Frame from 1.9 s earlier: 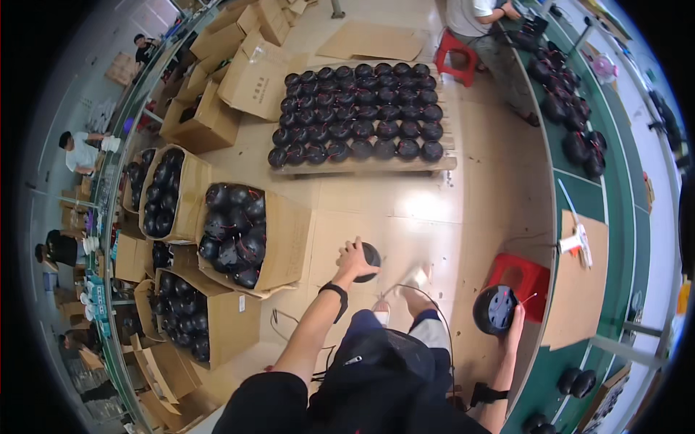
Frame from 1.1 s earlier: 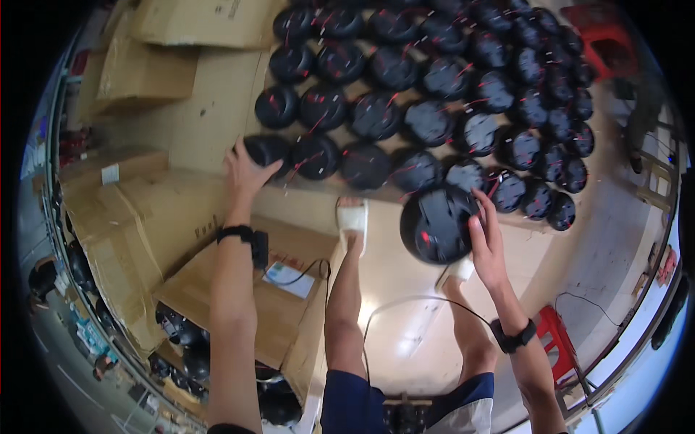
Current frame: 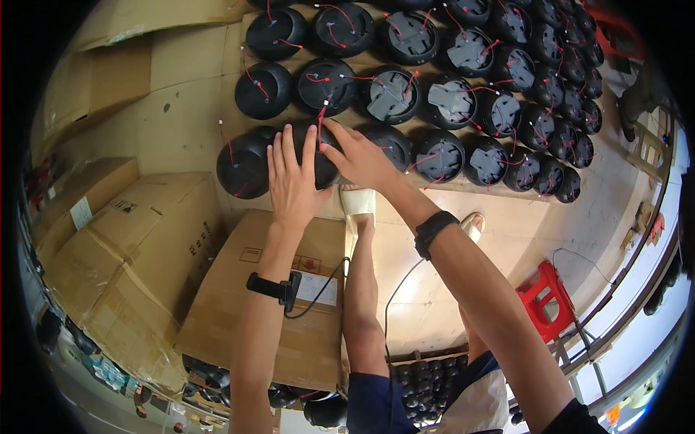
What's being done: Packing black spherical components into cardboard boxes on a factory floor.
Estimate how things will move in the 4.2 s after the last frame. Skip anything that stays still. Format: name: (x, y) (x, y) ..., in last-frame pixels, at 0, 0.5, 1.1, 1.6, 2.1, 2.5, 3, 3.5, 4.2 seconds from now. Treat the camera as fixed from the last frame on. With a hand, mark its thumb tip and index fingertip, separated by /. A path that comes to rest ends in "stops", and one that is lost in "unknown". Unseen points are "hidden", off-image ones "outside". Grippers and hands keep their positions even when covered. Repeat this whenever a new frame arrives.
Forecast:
black spherical component: (243, 168) (243, 168) (243, 168) (257, 161) (278, 158) hidden hidden hidden hidden
black spherical component: (309, 155) (308, 155) (289, 161) (308, 150) (308, 150) hidden hidden hidden hidden
black spherical component: (548, 391) (548, 391) (548, 391) (548, 391) (548, 391) (548, 391) (548, 391) (545, 394) (537, 403)
black spherical component: hidden hidden hidden hidden hidden (521, 407) (521, 407) (498, 402) (489, 385)
black spherical component: hidden hidden hidden hidden hidden outside (545, 428) (519, 419) (513, 408)
left hand: (326, 183)/(312, 127) (323, 194)/(318, 134) (299, 177)/(283, 123) (264, 187)/(244, 134) (251, 190)/(243, 137) (544, 379)/(560, 361) (558, 392)/(564, 387) (539, 397)/(552, 392) (537, 391)/(553, 385)
right hand: (325, 148)/(327, 121) (505, 231)/(499, 223) (491, 258)/(486, 248) (480, 249)/(472, 237) (518, 283)/(513, 275) (533, 386)/(533, 382) (536, 417)/(532, 425) (496, 424)/(500, 420) (490, 401)/(492, 396)

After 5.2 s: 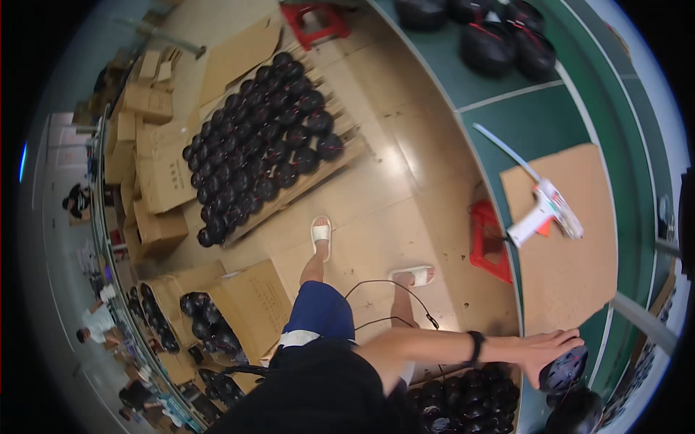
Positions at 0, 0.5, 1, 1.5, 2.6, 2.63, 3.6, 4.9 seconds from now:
black spherical component: (563, 369) (218, 206) (222, 222) (223, 224) hidden hidden hidden (222, 222)
black spherical component: (574, 413) (257, 203) (238, 209) (237, 211) hidden hidden hidden (236, 210)
black spherical component: hidden hidden hidden hidden (553, 398) (553, 398) (497, 387) (248, 189)
black spherical component: (564, 404) (564, 404) (564, 404) (564, 404) (564, 404) (564, 404) outside (272, 178)
left hand: (524, 371)/(564, 326) (234, 212)/(212, 211) (238, 222)/(219, 230) (238, 227)/(219, 235) (432, 341)/(446, 331) (456, 353)/(470, 342) (471, 397)/(505, 360) (260, 201)/(242, 183)
right hand: (575, 269)/(585, 263) (259, 224)/(256, 189) (244, 219)/(229, 212) (247, 223)/(227, 212) (516, 422)/outside (530, 419)/(548, 433) (498, 373)/(537, 347) (276, 193)/(259, 171)

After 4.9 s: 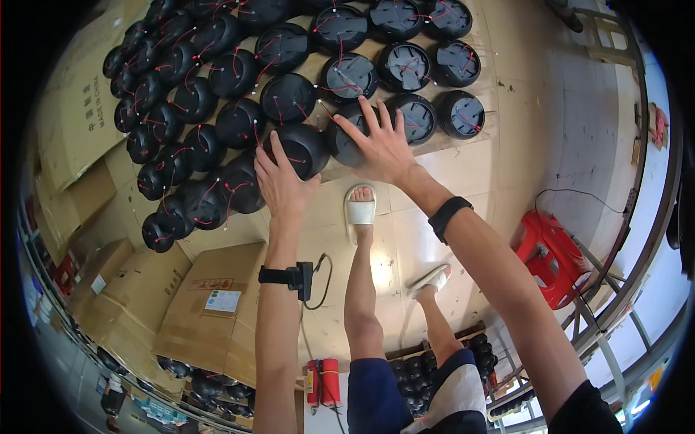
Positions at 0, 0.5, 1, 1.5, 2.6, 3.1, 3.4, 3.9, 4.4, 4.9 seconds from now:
black spherical component: (295, 152) (296, 157) hidden hidden hidden hidden (303, 168) stops
black spherical component: (550, 384) (550, 384) (550, 384) (550, 384) (537, 385) (494, 410) (425, 421) (468, 313) (427, 117) (427, 120)
black spherical component: (554, 392) (554, 392) (554, 392) (554, 392) (544, 392) (502, 419) (510, 410) (564, 311) (474, 117) (482, 121)
left hand: (313, 176)/(275, 132) (306, 185)/(285, 132) (433, 322)/(446, 301) (539, 390)/(543, 389) (522, 389)/(535, 378) (482, 409)/(494, 401) (428, 415)/(409, 414) (464, 315)/(437, 296) (429, 145)/(402, 93) (438, 192)/(429, 145)
right hand: (359, 169)/(336, 117) (358, 177)/(351, 118) (521, 358)/(515, 361) (493, 405)/(492, 400) (542, 396)/(550, 392) (494, 426)/(515, 412) (499, 418)/(526, 402) (540, 329)/(580, 300) (463, 148)/(458, 97) (496, 177)/(503, 151)

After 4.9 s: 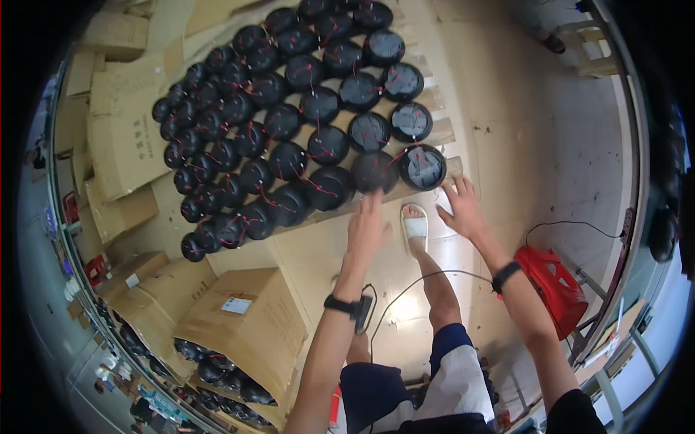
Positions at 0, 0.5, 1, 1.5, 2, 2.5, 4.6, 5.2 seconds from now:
left hand: (387, 227)/(376, 192) (374, 346)/(383, 329) (459, 384)/(467, 375) (519, 432)/(522, 431) (526, 432)/(536, 431) outside outside outside
right hand: (439, 212)/(442, 189) (474, 401)/(468, 400) (397, 424)/(394, 419) outside outside outside outside outside

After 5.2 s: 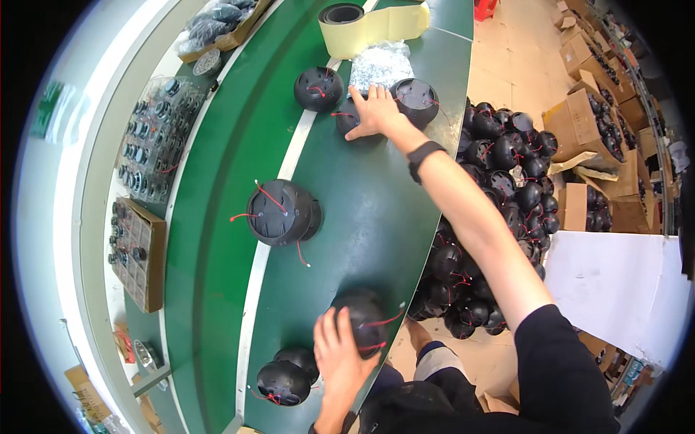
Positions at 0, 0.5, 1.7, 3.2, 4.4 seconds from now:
black spherical component: (353, 306) (335, 322) hidden hidden hidden
black spherical component: (359, 327) (323, 344) (268, 328) hidden hidden
black spherical component: (356, 118) (303, 73) (360, 291) hidden hidden
black spherical component: (318, 89) (318, 89) (364, 301) hidden hidden
left hand: (374, 352)/(341, 311) (345, 367)/(296, 335) (299, 328)/(258, 287) (375, 366)/(372, 359) (359, 287)/(359, 282)
right hand: (353, 137)/(353, 87) (298, 99)/(302, 52) (371, 316)/(354, 261) (405, 328)/(400, 323) (438, 320)/(440, 311)

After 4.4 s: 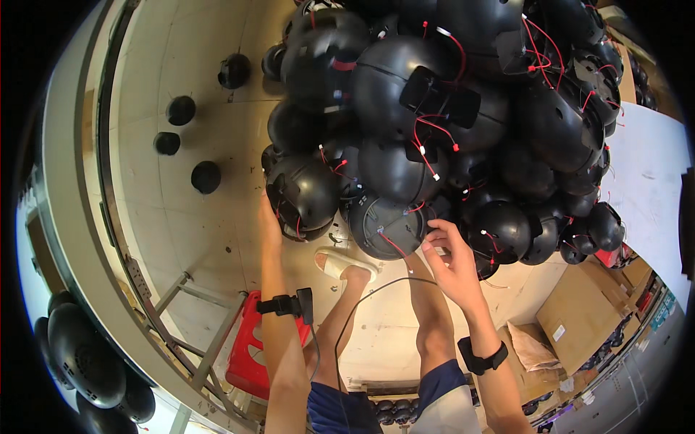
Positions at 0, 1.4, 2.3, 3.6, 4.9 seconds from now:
black spherical component: (302, 193) (281, 180) (283, 186) (295, 180) (307, 188)
left hand: (258, 191)/(270, 182) (263, 193)/(264, 178) (265, 200)/(263, 185) (297, 174)/(276, 157) (306, 193)/(274, 169)
right hand: (424, 248)/(429, 226) (469, 235)/(466, 238) (463, 224)/(454, 230) (446, 308)/(445, 299) (401, 225)/(431, 214)

